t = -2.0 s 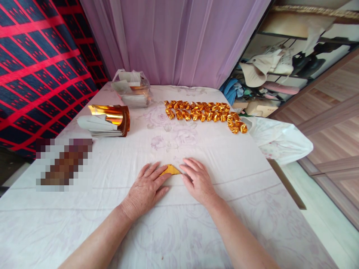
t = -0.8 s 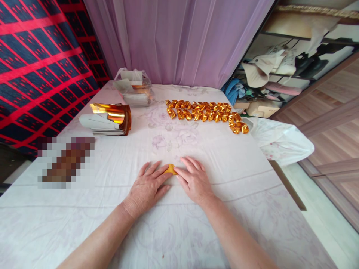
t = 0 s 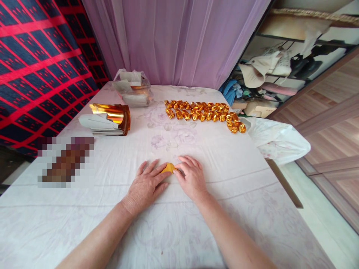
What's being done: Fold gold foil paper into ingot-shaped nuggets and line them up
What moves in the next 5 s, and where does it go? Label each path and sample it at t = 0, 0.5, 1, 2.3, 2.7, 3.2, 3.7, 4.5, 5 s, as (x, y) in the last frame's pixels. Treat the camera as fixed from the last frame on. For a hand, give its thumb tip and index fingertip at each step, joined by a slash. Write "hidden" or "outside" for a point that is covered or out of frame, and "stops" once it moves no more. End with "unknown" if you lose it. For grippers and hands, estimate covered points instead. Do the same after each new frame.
left hand: (166, 184)/(171, 173) (158, 183)/(164, 173) (152, 183)/(158, 174) (153, 181)/(159, 175) (174, 191)/(175, 176) (180, 197)/(178, 175) (175, 193)/(176, 177) (160, 172)/(160, 169) (161, 171)/(162, 170)
right hand: (176, 169)/(174, 169) (180, 168)/(174, 168) (180, 168)/(174, 168) (178, 172)/(172, 165) (179, 177)/(173, 170) (178, 172)/(171, 167) (178, 172)/(171, 164) (179, 172)/(174, 167) (182, 168)/(177, 165)

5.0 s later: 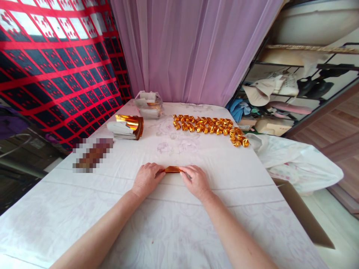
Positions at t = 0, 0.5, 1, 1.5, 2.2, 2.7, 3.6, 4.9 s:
folded gold foil ingot: (172, 170) (173, 169) (177, 160) (175, 151) (175, 153) stops
left hand: (163, 173)/(164, 172) (162, 171)/(165, 172) (169, 160)/(167, 163) (168, 150)/(166, 155) (167, 152)/(165, 157) (167, 152)/(166, 157) (168, 153)/(166, 158) (169, 154)/(169, 158)
right hand: (182, 172)/(177, 169) (184, 169)/(178, 167) (186, 161)/(183, 157) (182, 152)/(181, 153) (184, 151)/(183, 158) (183, 152)/(182, 157) (184, 153)/(183, 161) (183, 154)/(183, 161)

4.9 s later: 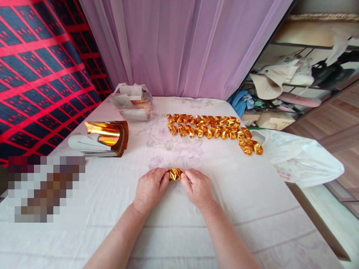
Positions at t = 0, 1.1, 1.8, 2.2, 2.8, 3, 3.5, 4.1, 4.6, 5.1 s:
left hand: (165, 174)/(166, 177) (165, 173)/(164, 179) (167, 173)/(165, 182) (166, 172)/(164, 181) (165, 172)/(164, 181) (166, 172)/(164, 181) (167, 173)/(165, 181) (166, 173)/(167, 178) (170, 176)/(168, 184) (170, 175)/(168, 183)

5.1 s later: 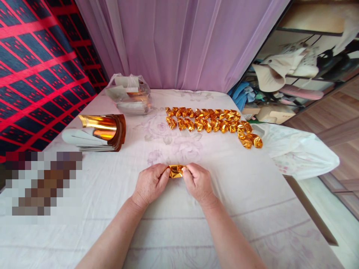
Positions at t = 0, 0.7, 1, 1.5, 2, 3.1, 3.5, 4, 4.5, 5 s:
folded gold foil ingot: (176, 171) (176, 171) (176, 171) (175, 170) (175, 168) (175, 168) (176, 168) (175, 161) stops
left hand: (168, 169)/(167, 177) (168, 170)/(167, 177) (168, 169)/(167, 177) (168, 169)/(167, 176) (166, 167)/(164, 175) (164, 168)/(164, 175) (165, 168)/(166, 175) (164, 165)/(163, 167) (161, 164)/(164, 157) (160, 165)/(165, 155)
right hand: (186, 168)/(188, 179) (186, 167)/(188, 179) (186, 167)/(188, 179) (185, 168)/(186, 179) (185, 167)/(186, 176) (187, 168)/(188, 179) (187, 169)/(188, 180) (186, 167)/(186, 165) (185, 165)/(183, 164) (188, 165)/(181, 160)

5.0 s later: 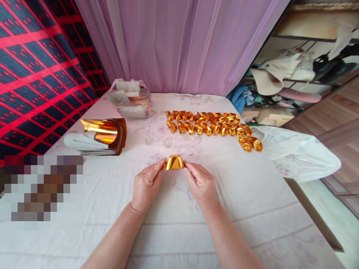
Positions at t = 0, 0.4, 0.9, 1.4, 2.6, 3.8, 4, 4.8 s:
folded gold foil ingot: (174, 163) (176, 168) (178, 170) (180, 172) (176, 170) (217, 148) (216, 154) (218, 150)
left hand: (161, 169)/(166, 159) (161, 172)/(171, 164) (164, 174)/(174, 166) (168, 177)/(178, 167) (167, 170)/(170, 164) (162, 165)/(165, 160) stops
right hand: (188, 168)/(182, 164) (190, 169)/(181, 162) (189, 168)/(181, 163) (190, 170)/(180, 164) (187, 169)/(180, 167) (225, 157)/(222, 154) (227, 160)/(222, 159) (218, 155)/(222, 150)

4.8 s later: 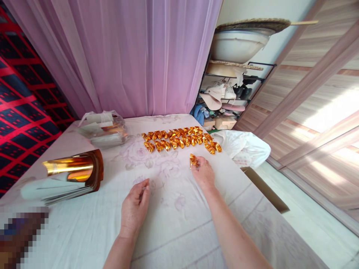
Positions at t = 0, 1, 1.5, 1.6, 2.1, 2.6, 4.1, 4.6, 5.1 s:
folded gold foil ingot: (193, 160) (201, 149) stops
gold foil sheet: (75, 168) (75, 168) (75, 168) (75, 168) (75, 168) (75, 168) (75, 165) (78, 166) (99, 170)
left hand: (147, 187)/(149, 182) (148, 187)/(149, 182) (148, 187)/(149, 182) (148, 187)/(149, 182) (148, 187)/(149, 182) (147, 187)/(148, 181) (59, 214)/(78, 220) (64, 209)/(82, 217) (64, 209)/(82, 216)
right hand: (193, 164)/(196, 159) (207, 153)/(209, 152) (208, 154)/(209, 152) (208, 154)/(209, 152) (207, 153)/(210, 152) (206, 156)/(209, 154) (93, 168)/(101, 165) (93, 166)/(96, 168) (113, 163)/(115, 165)

